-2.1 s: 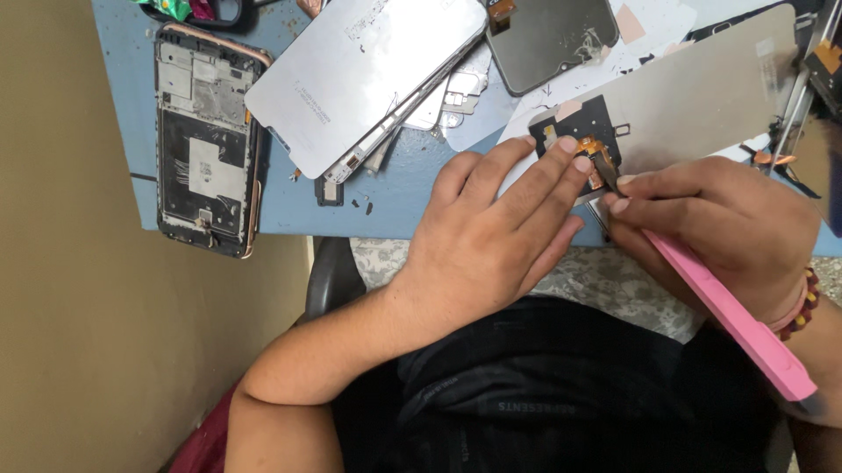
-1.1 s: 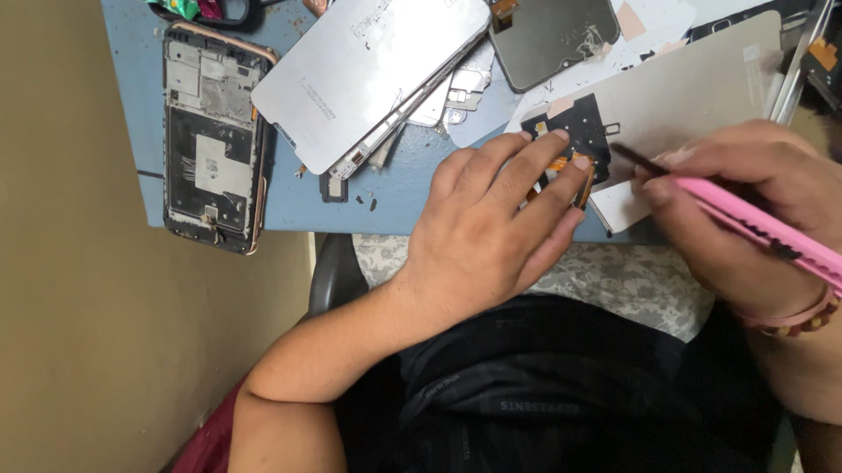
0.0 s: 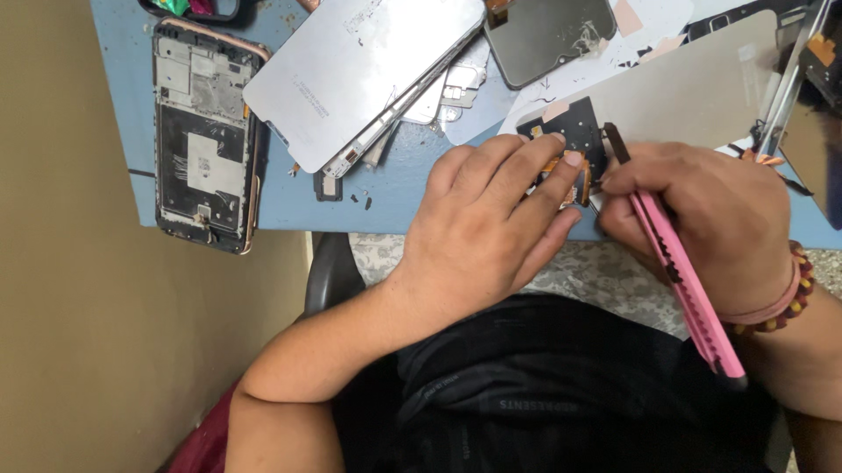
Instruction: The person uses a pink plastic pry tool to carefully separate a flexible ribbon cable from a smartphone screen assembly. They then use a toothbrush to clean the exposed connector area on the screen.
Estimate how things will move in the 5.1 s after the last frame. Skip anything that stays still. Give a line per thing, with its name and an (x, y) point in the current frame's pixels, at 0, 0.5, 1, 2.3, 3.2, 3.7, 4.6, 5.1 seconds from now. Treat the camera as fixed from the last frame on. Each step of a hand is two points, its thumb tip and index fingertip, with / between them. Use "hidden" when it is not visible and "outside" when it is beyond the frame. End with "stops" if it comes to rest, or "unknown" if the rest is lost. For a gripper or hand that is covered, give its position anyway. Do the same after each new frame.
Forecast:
pink utility knife: (676, 263) (741, 275) (725, 278) (735, 259) (719, 256) (721, 247) (704, 257) (701, 258)
orange flex ribbon cable: (575, 175) (582, 166) (579, 165) (581, 150) (581, 161) stops
left hand: (571, 216)/(573, 158) (572, 217)/(571, 150) (572, 213)/(568, 146) (571, 213)/(564, 133) (567, 210)/(563, 154) stops
right hand: (602, 194)/(623, 174) (632, 215)/(655, 190) (616, 226)/(631, 214) (645, 202)/(677, 177) (617, 215)/(646, 186) (610, 204)/(644, 177) (596, 198)/(624, 179) (595, 200)/(623, 182)

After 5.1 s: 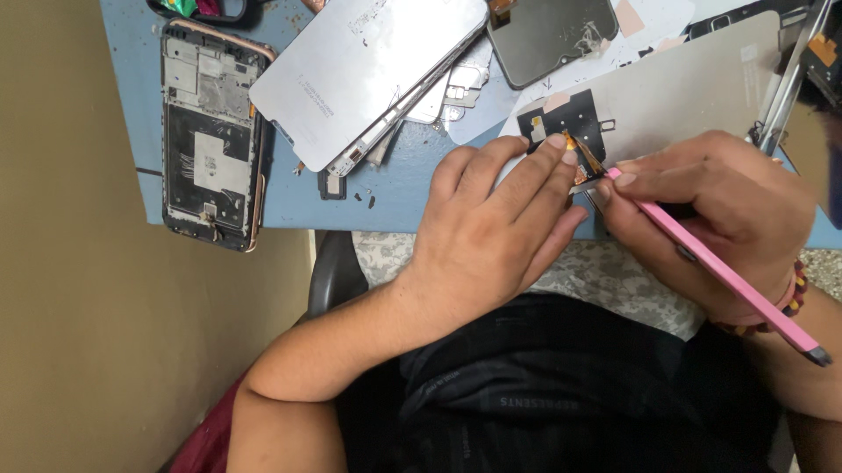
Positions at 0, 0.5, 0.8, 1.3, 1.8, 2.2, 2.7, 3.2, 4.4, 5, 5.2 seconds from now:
pink utility knife: (705, 258) (710, 260) (712, 258) (714, 263) (713, 274) (717, 268) (724, 266) (723, 274) (726, 271) (695, 264) (692, 261)
right hand: (598, 199)/(626, 181) (601, 197)/(629, 181) (604, 200)/(633, 183) (606, 203)/(637, 182) (605, 221)/(623, 198) (613, 216)/(638, 196) (621, 215)/(647, 195) (619, 222)/(653, 205) (619, 213)/(646, 204) (601, 207)/(629, 193) (597, 200)/(626, 188)

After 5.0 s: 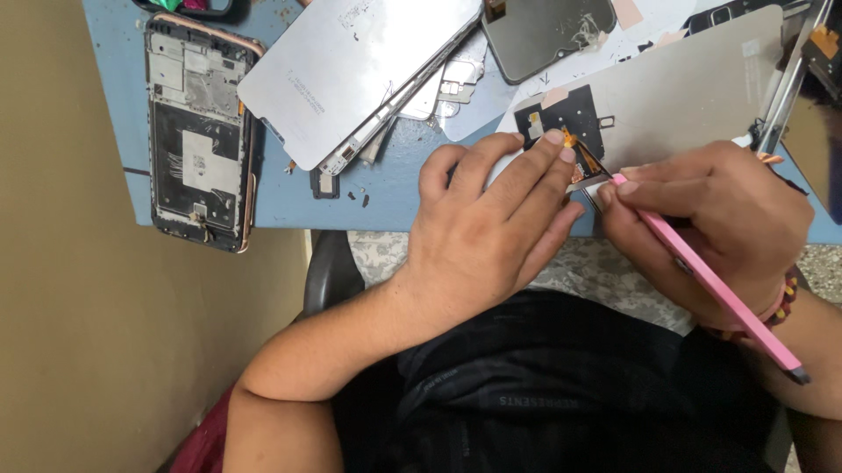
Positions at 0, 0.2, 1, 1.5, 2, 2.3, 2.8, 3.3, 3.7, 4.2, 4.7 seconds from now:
pink utility knife: (695, 263) (692, 259) (691, 261) (695, 265) (692, 268) (686, 281) (710, 295) (715, 293) stops
left hand: (575, 210)/(567, 155) (574, 210)/(569, 155) (574, 206)/(565, 154) (575, 205)/(566, 155) (576, 203)/(567, 153) (571, 199)/(567, 153) stops
right hand: (599, 204)/(627, 190) (595, 197)/(625, 185) (598, 195)/(628, 186) (603, 200)/(634, 190) (604, 202)/(631, 190) (587, 207)/(611, 196) (614, 233)/(633, 213) (618, 224)/(650, 210) (623, 232)/(648, 205) (617, 233)/(640, 222) (629, 243)/(640, 239)

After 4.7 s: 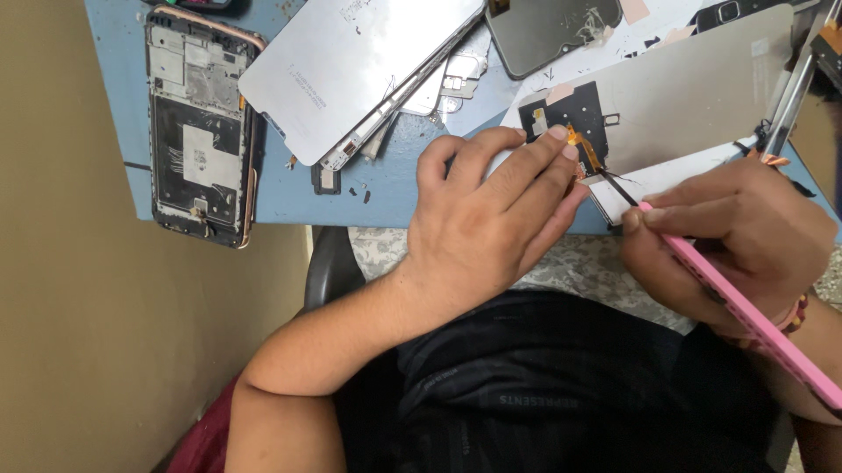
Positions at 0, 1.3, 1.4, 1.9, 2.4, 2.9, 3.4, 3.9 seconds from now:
pink utility knife: (724, 289) (705, 298) (695, 297) (700, 282) (766, 263) (726, 183) (693, 204) (695, 204)
right hand: (631, 240)/(642, 236) (611, 235)/(647, 226) (604, 231)/(641, 223) (619, 212)/(653, 204) (688, 198)/(677, 176) (639, 147)/(675, 154) (622, 175)/(651, 170) (608, 176)/(657, 171)

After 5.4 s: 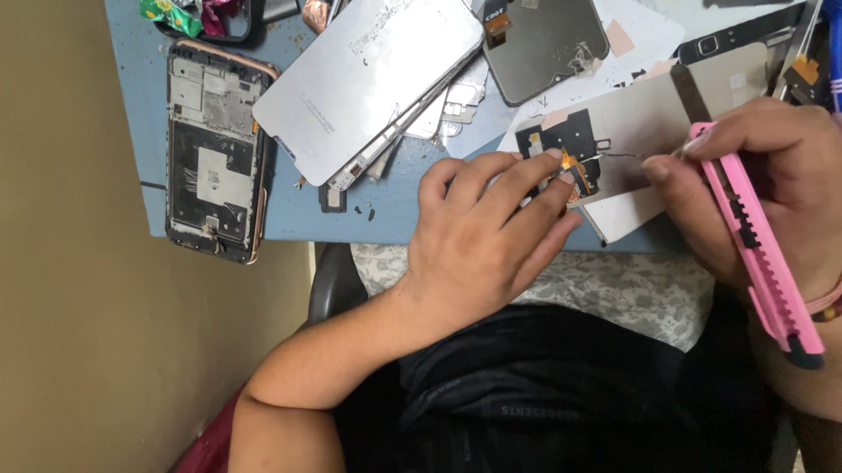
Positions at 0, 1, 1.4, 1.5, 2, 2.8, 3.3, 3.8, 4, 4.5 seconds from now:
pink utility knife: (745, 223) (669, 210) (646, 248) (647, 248) (633, 260) (624, 264) (620, 284) (650, 266) (654, 266) (695, 218)
orange flex ribbon cable: (574, 175) (566, 238) (595, 257) (600, 257) (594, 267) (580, 247) (551, 214) (557, 215) (535, 192) (578, 191)
left hand: (572, 221)/(566, 181) (555, 235)/(558, 176) (581, 245)/(607, 226) (583, 245)/(609, 232) (582, 248)/(607, 240) (562, 233)/(585, 221) (533, 204)/(550, 177) (540, 208)/(556, 180) (519, 187)/(530, 157) (558, 220)/(563, 199)
right hand: (665, 177)/(704, 133) (676, 207)/(635, 219) (604, 339)/(622, 252) (594, 340)/(619, 254) (571, 331)/(628, 270) (563, 323)/(621, 273) (563, 319)/(604, 286) (595, 257)/(608, 244) (603, 256)/(610, 244) (662, 227)/(657, 160)

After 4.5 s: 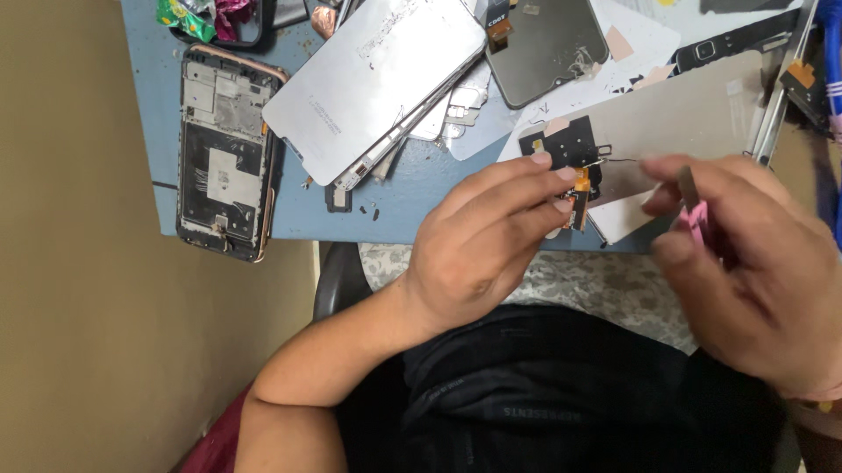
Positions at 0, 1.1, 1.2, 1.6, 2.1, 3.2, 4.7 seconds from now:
pink utility knife: (695, 221) (624, 246) (632, 248) (636, 231) (659, 213) (649, 229) (677, 185)
orange flex ribbon cable: (579, 194) (576, 211) (578, 212) (564, 237) (572, 216) (590, 200) (594, 183)
left hand: (559, 222)/(564, 202) (573, 271)/(576, 247) (576, 265)/(591, 239) (560, 256)/(572, 205) (554, 235)/(566, 207) (565, 255)/(572, 239) (548, 235)/(570, 197)
right hand: (662, 230)/(657, 164) (579, 273)/(593, 231) (591, 266)/(601, 231) (609, 256)/(602, 238) (632, 229)/(628, 210) (609, 243)/(608, 223) (645, 181)/(654, 157)

